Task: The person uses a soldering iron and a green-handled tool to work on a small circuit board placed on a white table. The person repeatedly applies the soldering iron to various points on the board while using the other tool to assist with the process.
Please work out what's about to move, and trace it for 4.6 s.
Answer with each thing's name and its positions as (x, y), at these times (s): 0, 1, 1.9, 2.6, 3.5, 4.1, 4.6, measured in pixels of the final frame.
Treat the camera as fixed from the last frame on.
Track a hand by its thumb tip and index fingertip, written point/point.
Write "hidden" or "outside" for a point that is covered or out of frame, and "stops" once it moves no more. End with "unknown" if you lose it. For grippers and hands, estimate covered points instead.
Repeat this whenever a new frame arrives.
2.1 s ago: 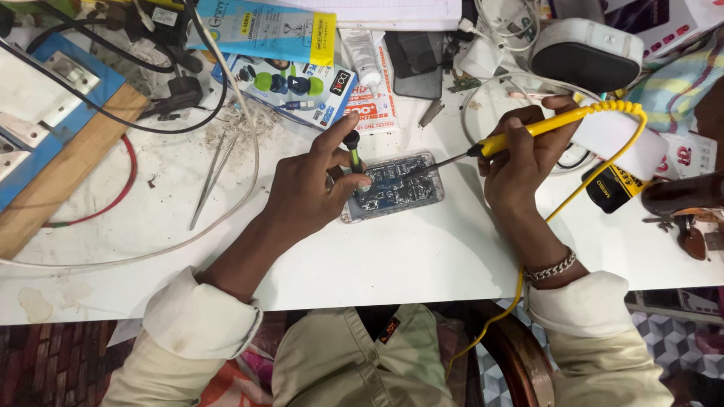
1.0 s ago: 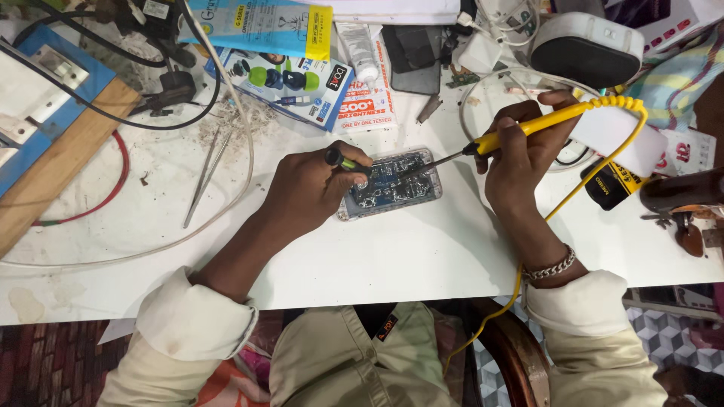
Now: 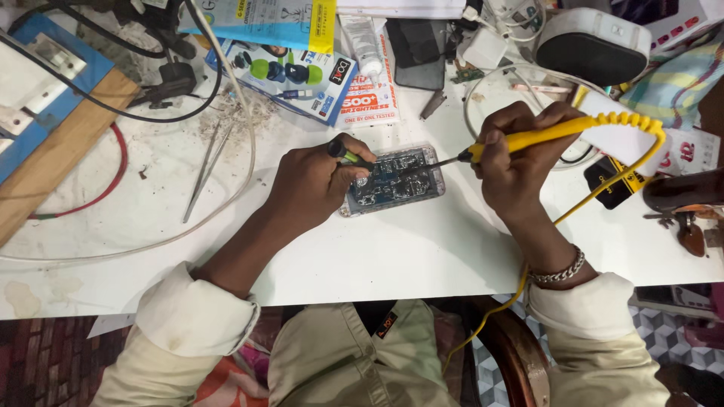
yellow soldering iron: (520, 140) (514, 145) (519, 119) (520, 121) (535, 122) (543, 126) (541, 129)
green and black screwdriver: (353, 158) (353, 160) (349, 161) (327, 136) (317, 136) stops
left hand: (363, 169)/(364, 157) (366, 170)/(365, 161) (371, 175)/(361, 163) (360, 155)/(338, 151) (339, 146)/(321, 150) (345, 149)/(328, 154) (344, 148)/(329, 152)
right hand: (497, 131)/(530, 126) (485, 134)/(521, 129) (508, 108)/(534, 92) (507, 108)/(534, 93) (536, 103)/(561, 96) (547, 110)/(569, 103) (547, 110)/(567, 103)

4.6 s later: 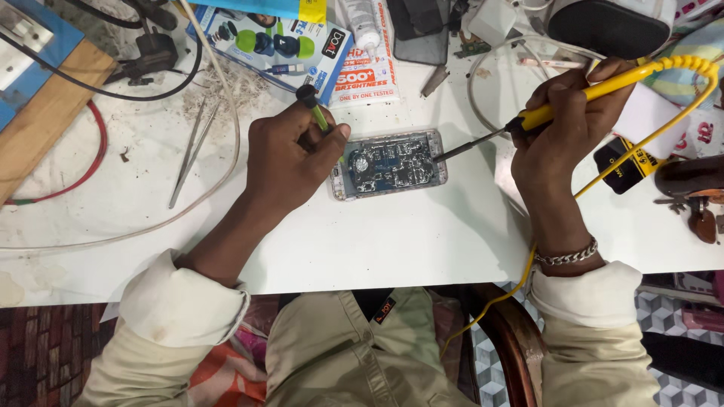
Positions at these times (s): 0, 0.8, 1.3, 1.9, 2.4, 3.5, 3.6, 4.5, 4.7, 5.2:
right hand: (565, 88)/(588, 80) (561, 76)/(585, 79) (559, 74)/(584, 72) (557, 75)/(582, 71) (570, 84)/(590, 78) (566, 71)/(586, 69) (567, 73)/(585, 71) (571, 67)/(582, 69) (564, 69)/(580, 71) (560, 70)/(577, 73)

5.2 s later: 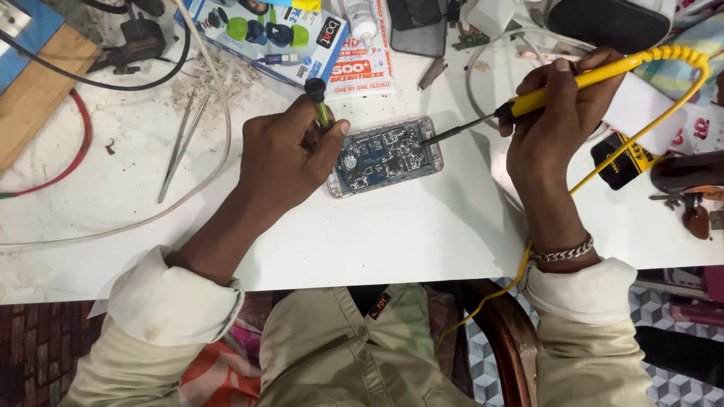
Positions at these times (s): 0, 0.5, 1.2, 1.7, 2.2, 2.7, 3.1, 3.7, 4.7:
yellow soldering iron: (546, 95) (552, 93) (558, 92) (559, 92) (545, 94) (544, 95) (533, 99) (526, 97) (523, 100)
green and black screwdriver: (322, 113) (323, 113) (324, 112) (326, 117) (329, 121) (333, 128) (341, 132) stops
left hand: (344, 127)/(320, 133) (345, 126)/(319, 132) (348, 125)/(327, 121) (348, 127)/(332, 106) (354, 127)/(340, 120) (358, 141)/(353, 123) (363, 146)/(357, 131) (364, 146)/(359, 131) (364, 147)/(363, 129)
right hand: (561, 63)/(578, 67) (573, 59)/(581, 66) (577, 59)/(591, 65) (576, 60)/(594, 60) (564, 59)/(573, 67) (562, 64)/(576, 68) (550, 69)/(563, 73) (545, 71)/(554, 72) (524, 78)/(553, 72)

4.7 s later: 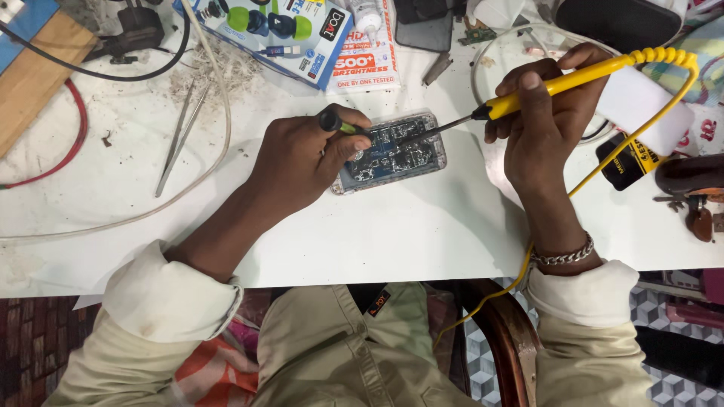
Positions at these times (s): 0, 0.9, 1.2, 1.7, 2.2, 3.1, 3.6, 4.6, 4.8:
green and black screwdriver: (346, 128) (342, 124) (342, 122) (305, 106) (329, 109) (334, 119) stops
left hand: (367, 144)/(366, 125) (350, 134)/(361, 123) (354, 132)/(360, 125) (313, 101)/(318, 110) (346, 119)/(337, 124) (355, 128)/(342, 131) (355, 127)/(342, 130) (355, 124)/(344, 120) (357, 124)/(343, 119)
right hand: (530, 75)/(560, 69) (526, 79)/(559, 68) (527, 77)/(561, 66) (527, 79)/(561, 68) (522, 80)/(558, 66) (537, 76)/(562, 68) (535, 74)/(557, 67) (521, 76)/(543, 72) (520, 74)/(544, 71)

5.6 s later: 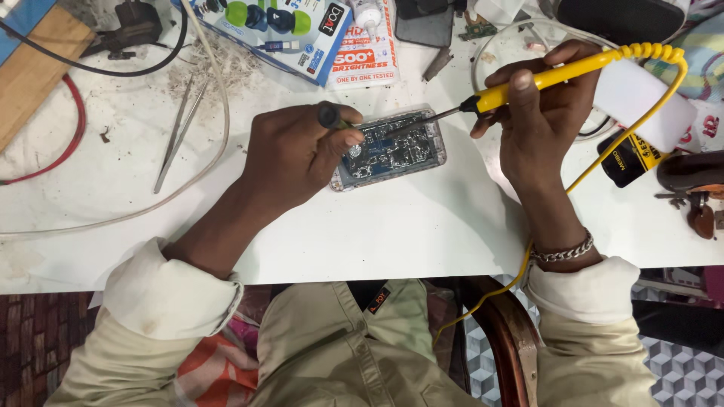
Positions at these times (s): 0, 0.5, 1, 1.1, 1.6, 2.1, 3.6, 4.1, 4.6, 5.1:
yellow soldering iron: (517, 89) (505, 91) (503, 93) (505, 92) (513, 96) (510, 98) (516, 91) (536, 94) stops
right hand: (524, 73)/(546, 67) (505, 89)/(532, 71) (500, 88)/(531, 72) (506, 86)/(532, 72) (526, 76)/(540, 76) (522, 80)/(535, 79) (537, 69)/(546, 70) (578, 53)/(565, 67) (573, 56)/(561, 72) (578, 56)/(567, 66)

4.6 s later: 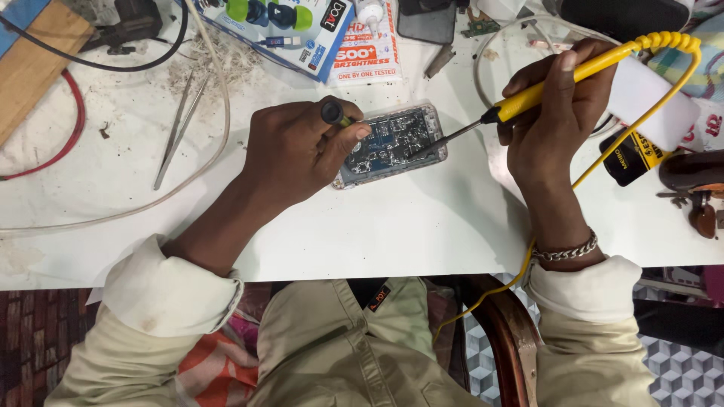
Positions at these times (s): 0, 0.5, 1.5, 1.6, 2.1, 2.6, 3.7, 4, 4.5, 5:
yellow soldering iron: (535, 94) (537, 93) (533, 93) (535, 93) (554, 95) (555, 94) (554, 89) (553, 88) (553, 82) (551, 81)
right hand: (575, 54)/(562, 69) (579, 53)/(568, 63) (572, 53)/(563, 66) (575, 54)/(566, 67) (599, 51)/(587, 60) (602, 51)/(585, 63) (602, 57)/(588, 56) (601, 56)/(587, 59) (597, 57)/(585, 59) (593, 57)/(584, 59)

